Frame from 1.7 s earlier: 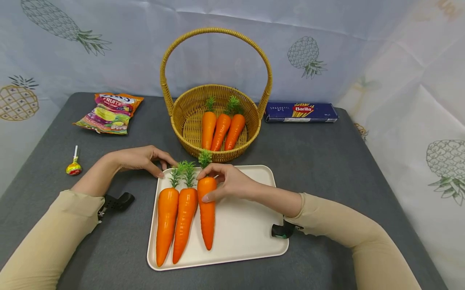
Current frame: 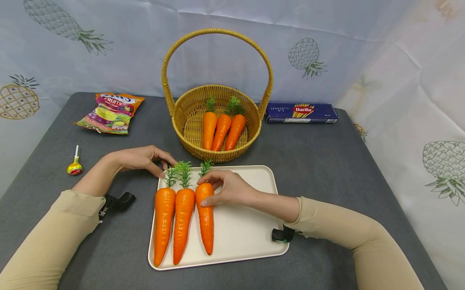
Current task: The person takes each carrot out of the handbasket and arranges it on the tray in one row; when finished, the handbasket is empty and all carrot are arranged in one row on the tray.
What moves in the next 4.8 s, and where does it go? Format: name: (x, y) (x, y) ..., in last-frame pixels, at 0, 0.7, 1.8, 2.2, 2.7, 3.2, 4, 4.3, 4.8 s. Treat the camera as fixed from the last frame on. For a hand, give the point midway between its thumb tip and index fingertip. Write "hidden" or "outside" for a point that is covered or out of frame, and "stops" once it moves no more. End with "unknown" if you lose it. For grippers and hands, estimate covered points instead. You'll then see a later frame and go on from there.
right hand: (198, 196) (200, 193) (207, 167) (206, 144) (200, 117) (192, 94) (183, 80) (187, 80) (193, 84)

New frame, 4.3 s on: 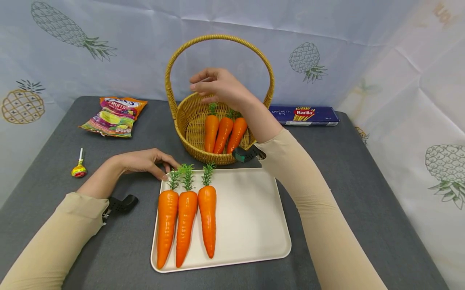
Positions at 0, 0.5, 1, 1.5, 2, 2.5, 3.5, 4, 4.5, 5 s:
right hand: (189, 84) (195, 88) (203, 92) (204, 98) (203, 109) (205, 113) (204, 118) stops

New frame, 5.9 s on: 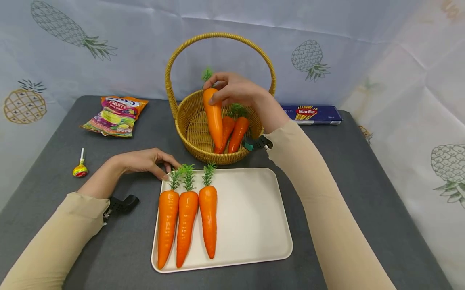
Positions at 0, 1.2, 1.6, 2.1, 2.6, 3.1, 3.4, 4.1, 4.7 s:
light orange carrot with green top: (214, 118) (225, 176) (228, 196) (230, 213) (228, 218) stops
right hand: (205, 94) (216, 155) (217, 174) (219, 191) (220, 197) (221, 196) stops

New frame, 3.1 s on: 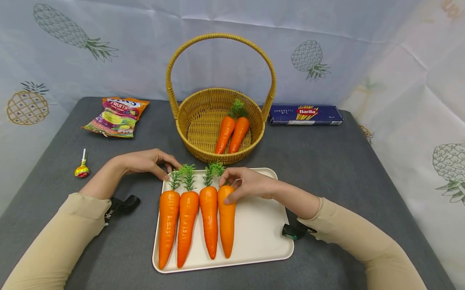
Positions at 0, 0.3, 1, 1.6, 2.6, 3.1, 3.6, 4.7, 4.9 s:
right hand: (222, 196) (222, 196) (222, 194) (223, 193) (232, 180) (229, 153) (220, 121) (212, 81) (214, 82)

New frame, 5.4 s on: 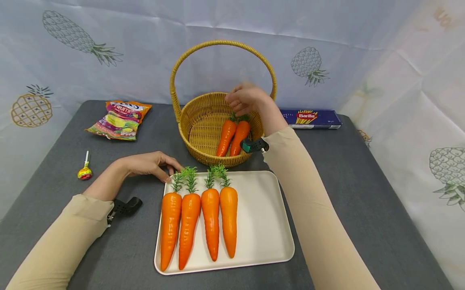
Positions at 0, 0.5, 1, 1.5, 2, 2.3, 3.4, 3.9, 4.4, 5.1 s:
dark orange carrot with green top: (226, 138) (226, 138) (225, 138) (223, 138) (222, 138) (222, 138) (224, 138) (225, 137) (223, 120) (232, 146)
right hand: (224, 98) (224, 108) (219, 115) (217, 120) (213, 124) (213, 125) (217, 127) (217, 125) (214, 106) (220, 128)

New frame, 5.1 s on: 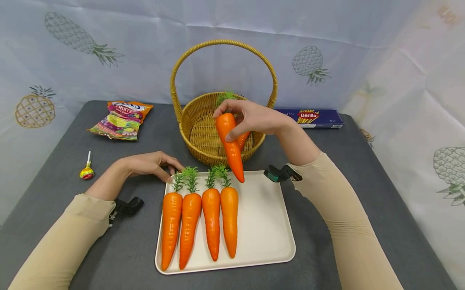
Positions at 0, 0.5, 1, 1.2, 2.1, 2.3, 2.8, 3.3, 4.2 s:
dark orange carrot with green top: (231, 146) (245, 174) (250, 195) (251, 204) (249, 212) (249, 211) (248, 212) (248, 213) (247, 218)
right hand: (220, 128) (235, 157) (241, 176) (242, 186) (241, 195) (241, 194) (240, 195) (241, 196) (246, 195)

